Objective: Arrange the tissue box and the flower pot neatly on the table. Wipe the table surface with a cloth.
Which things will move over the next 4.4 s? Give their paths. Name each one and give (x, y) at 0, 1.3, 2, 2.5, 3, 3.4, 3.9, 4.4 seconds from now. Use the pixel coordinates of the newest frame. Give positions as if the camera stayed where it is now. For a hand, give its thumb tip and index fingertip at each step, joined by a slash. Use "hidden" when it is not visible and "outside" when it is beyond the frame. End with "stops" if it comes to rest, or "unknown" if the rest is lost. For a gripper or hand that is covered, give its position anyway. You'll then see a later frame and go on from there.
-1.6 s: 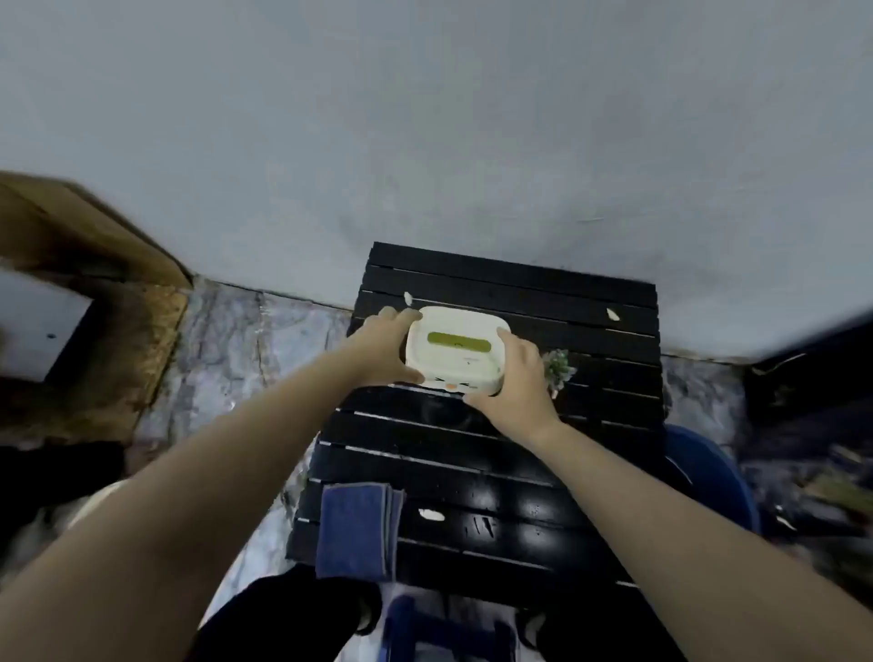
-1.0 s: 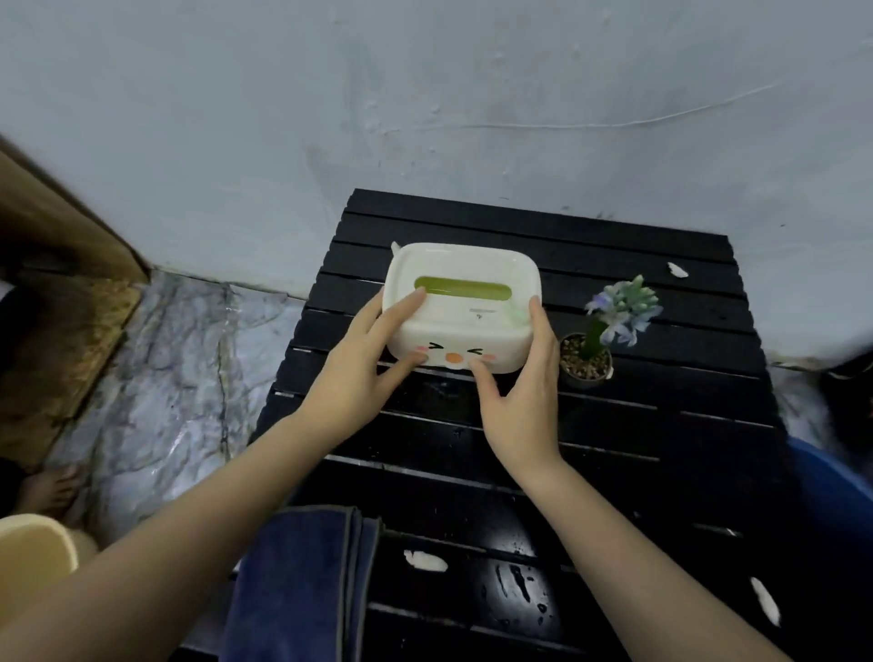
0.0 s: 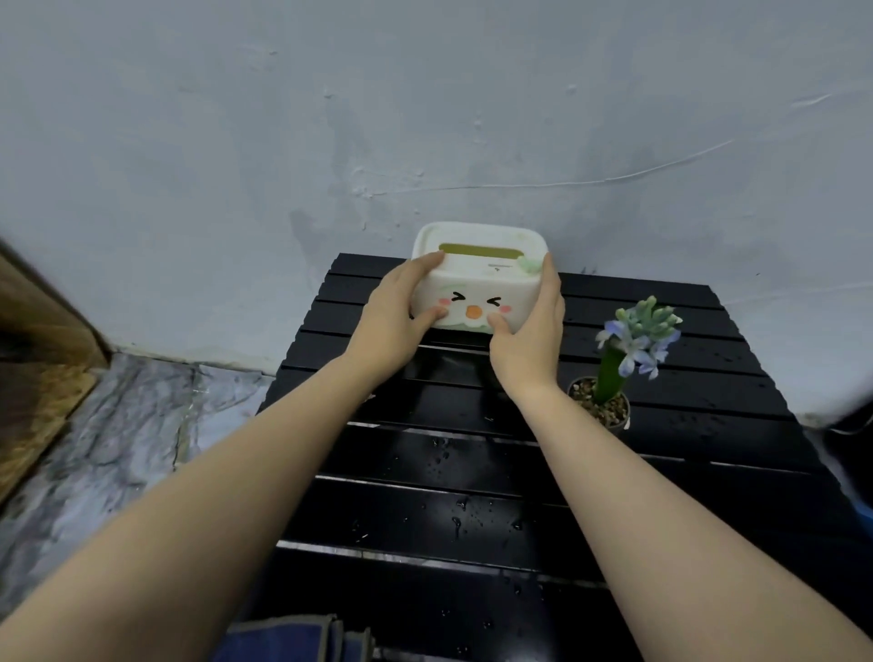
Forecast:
small gray pot with blue flower: (607, 390) (570, 372) (593, 303) (599, 311) stops
blue cloth with gray trim: (293, 643) (293, 643) (293, 643) (293, 643) (308, 588) (501, 537) (462, 502) (391, 515)
left hand: (445, 307)/(441, 255) (520, 420)/(519, 401) (519, 420)/(517, 400) (517, 426)/(506, 396) outside/(261, 626) (547, 661)/(498, 556) (364, 506)/(407, 509) (433, 627)/(413, 517)
right hand: (494, 318)/(549, 256) (563, 422)/(555, 382) (562, 340)/(571, 303) (600, 496)/(596, 445) outside/(686, 630) outside/(695, 632) outside/(698, 628) outside/(691, 629)

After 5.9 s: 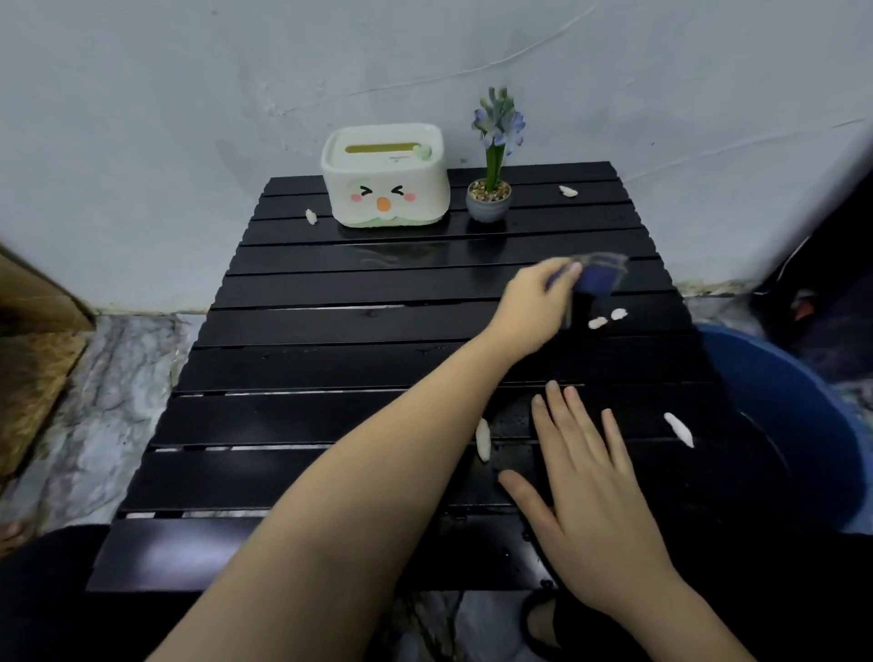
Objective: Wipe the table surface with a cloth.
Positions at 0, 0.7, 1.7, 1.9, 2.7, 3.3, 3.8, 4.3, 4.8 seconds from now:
blue cloth with gray trim: (589, 280) (285, 333) (352, 333) (314, 433) (535, 373) (388, 402) (523, 382) (700, 354) (470, 325)
long white paper scrap: (483, 438) (483, 438) (483, 438) (483, 438) (569, 409) (575, 409) (606, 402) hidden hidden
left hand: (571, 271)/(576, 280) (295, 343)/(267, 305) (330, 357)/(352, 320) (297, 471)/(306, 393) (549, 391)/(551, 343) (395, 414)/(401, 338) (557, 426)/(556, 360) (750, 369)/(756, 359) (517, 345)/(518, 287)
right hand: (508, 466)/(536, 401) (507, 473)/(539, 398) (535, 509)/(567, 417) (526, 511)/(567, 420) (530, 507)/(578, 414) (727, 551)/(831, 489) (730, 550)/(812, 490) (749, 548)/(808, 475) (723, 517)/(798, 457)

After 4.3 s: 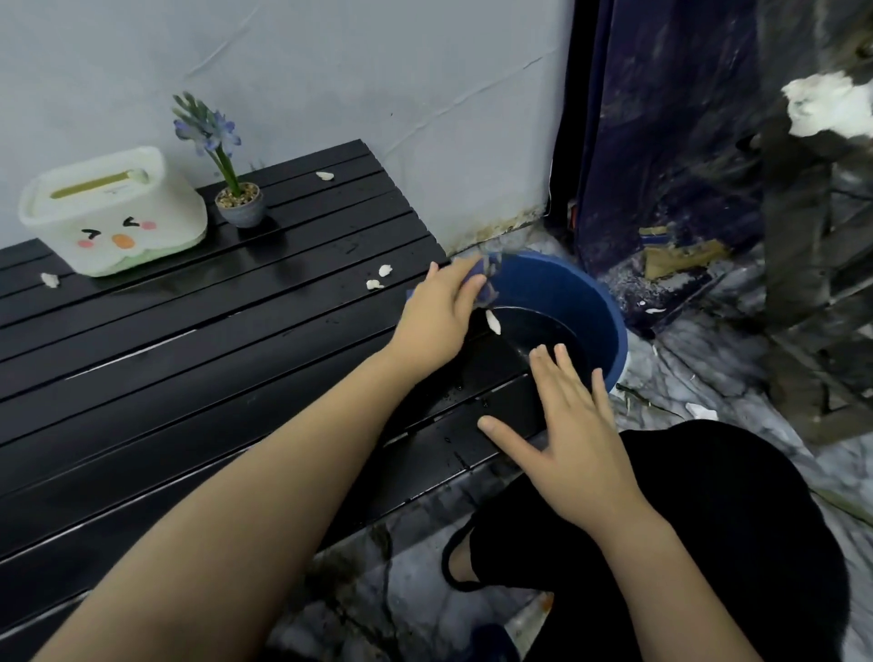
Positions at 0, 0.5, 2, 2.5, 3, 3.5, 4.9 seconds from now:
blue cloth with gray trim: (475, 280) (276, 327) (207, 566) (464, 417) (526, 285) (345, 452) (78, 519)
left hand: (476, 278)/(485, 269) (287, 331)/(273, 278) (210, 579)/(226, 473) (485, 434)/(487, 363) (554, 271)/(529, 303) (352, 480)/(366, 403) (61, 454)/(62, 425)
right hand: (487, 416)/(532, 342) (470, 402)/(524, 332) (510, 396)/(533, 354) (534, 385)/(526, 354) (551, 384)/(529, 356) (544, 384)/(526, 354) (340, 411)/(360, 341)

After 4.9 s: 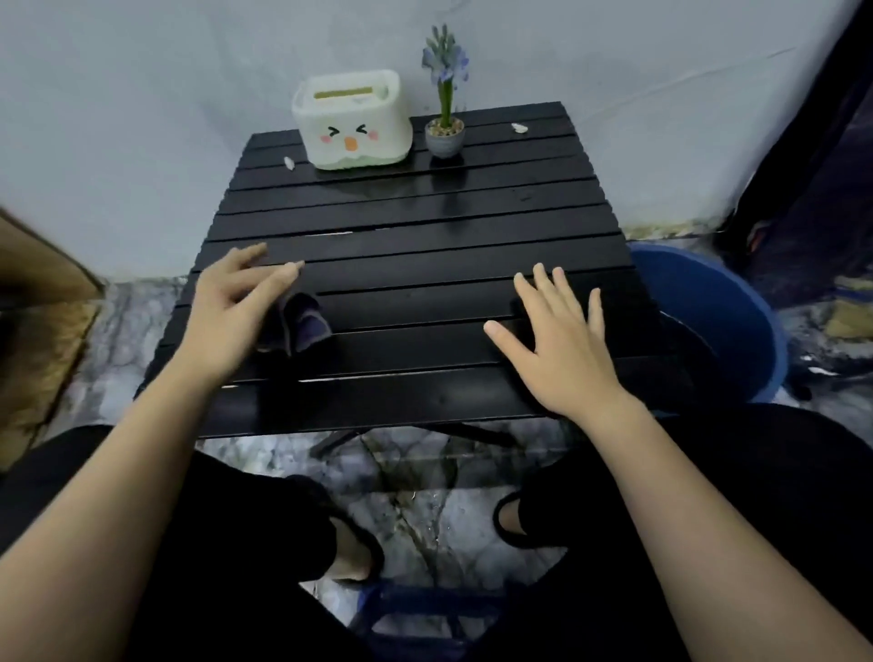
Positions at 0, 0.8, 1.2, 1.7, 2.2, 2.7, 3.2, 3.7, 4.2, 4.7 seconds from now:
blue cloth with gray trim: (292, 325) (481, 207) (493, 215) (426, 105) (445, 230) (420, 215) (565, 181) (490, 178) (235, 267) (424, 348)
left hand: (300, 273)/(298, 257) (515, 180)/(502, 183) (477, 231)/(486, 196) outside/(426, 28) (451, 206)/(435, 219) (462, 214)/(380, 195) (576, 193)/(550, 172) (475, 156)/(498, 169) (254, 274)/(229, 243) (420, 358)/(427, 347)
right hand: (493, 318)/(521, 271) (487, 326)/(518, 288) (488, 328)/(518, 290) (487, 326)/(517, 289) (487, 326)/(514, 284) (486, 326)/(516, 287) (483, 341)/(517, 302) (487, 329)/(516, 290) (483, 330)/(514, 283) (512, 305)/(527, 275)

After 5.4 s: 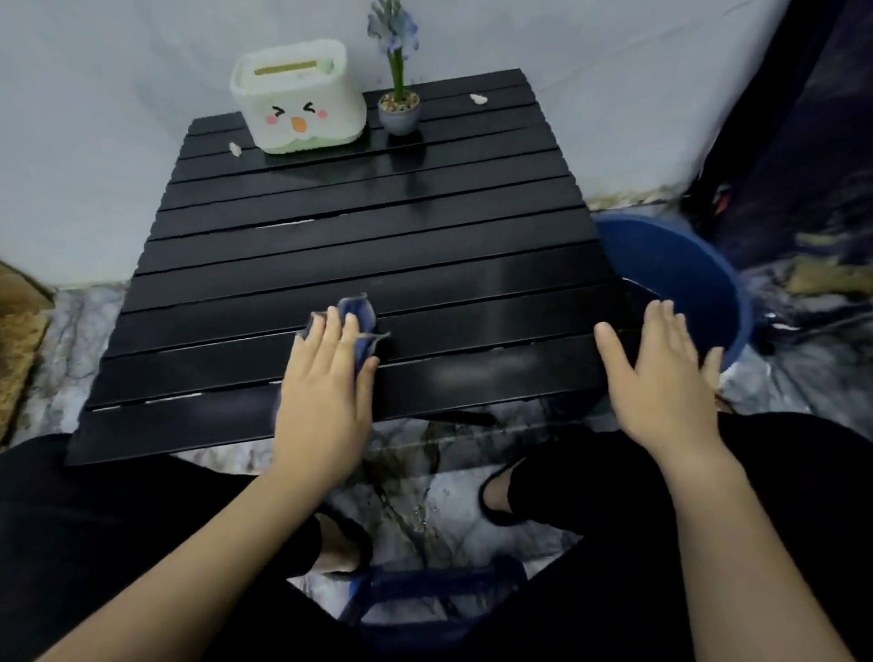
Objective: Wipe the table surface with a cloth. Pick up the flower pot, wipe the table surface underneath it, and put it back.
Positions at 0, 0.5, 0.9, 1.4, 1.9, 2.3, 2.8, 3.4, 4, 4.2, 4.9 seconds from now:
small gray pot with blue flower: (398, 97) (398, 97) (398, 97) (398, 97) (396, 92) (455, 29) (500, 4) (535, 5) outside (496, 39) (453, 71)
blue cloth with gray trim: (349, 334) (603, 299) (642, 247) (359, 129) (312, 162) (444, 118) (401, 116) (529, 124) (459, 91) (491, 126) (402, 122)
crumpled white paper scrap: (479, 98) (479, 98) (479, 98) (479, 98) (479, 98) (479, 98) (479, 98) (533, 186) (540, 237) stops
left hand: (368, 358)/(347, 326) (616, 333)/(613, 287) (635, 254)/(618, 275) (364, 116)/(371, 124) (333, 172)/(302, 163) (440, 130)/(424, 110) (431, 117)/(392, 96) (517, 133)/(536, 127) (478, 99)/(472, 82) (495, 142)/(505, 124) (423, 132)/(409, 108)
right hand: (603, 328)/(656, 299) (635, 318)/(642, 297) (631, 310)/(656, 293) (445, 202)/(449, 165) (384, 128)/(372, 92) (444, 73)/(435, 39) (486, 51)/(475, 16) (519, 47)/(508, 15) (517, 43)/(507, 8) (486, 75)/(476, 45) (502, 115)/(512, 88)

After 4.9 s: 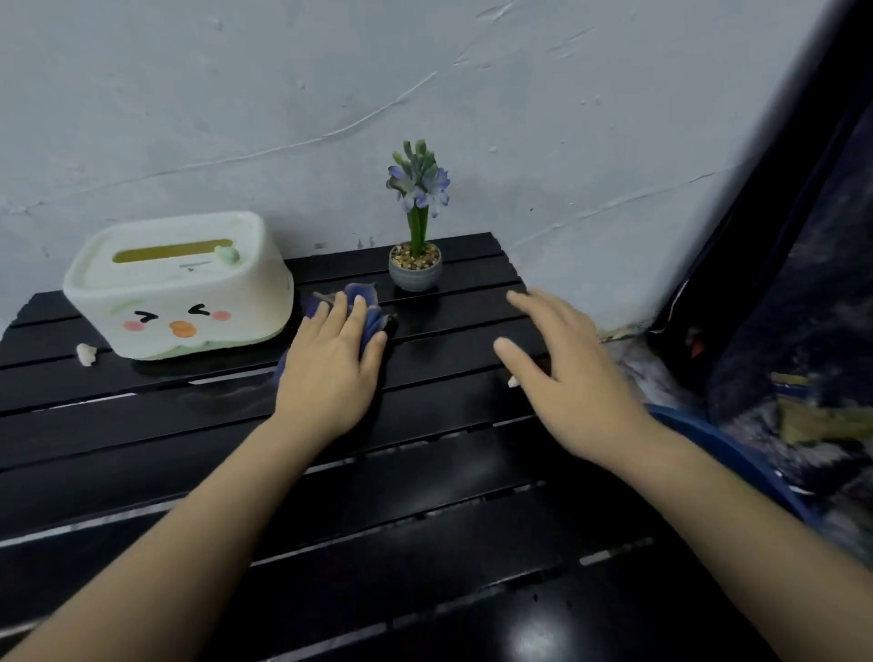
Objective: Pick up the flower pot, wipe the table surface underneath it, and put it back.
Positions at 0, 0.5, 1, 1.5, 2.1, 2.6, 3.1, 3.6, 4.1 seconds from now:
blue cloth with gray trim: (349, 315) (572, 403) (522, 311) (583, 414) (512, 496) (715, 460) outside (701, 649) (725, 493)
left hand: (380, 332)/(358, 294) (588, 423)/(583, 412) (539, 325)/(530, 294) (581, 374)/(571, 407) (524, 501)/(486, 402) (732, 447)/(696, 447) outside/(550, 533) (718, 649)/(719, 538) (728, 473)/(663, 505)
right hand: (501, 339)/(506, 293) (630, 643)/(654, 559) (631, 650)/(661, 533) outside/(689, 541) outside/(724, 596) outside/(731, 588) outside/(787, 641) outside/(754, 659) outside/(757, 600)

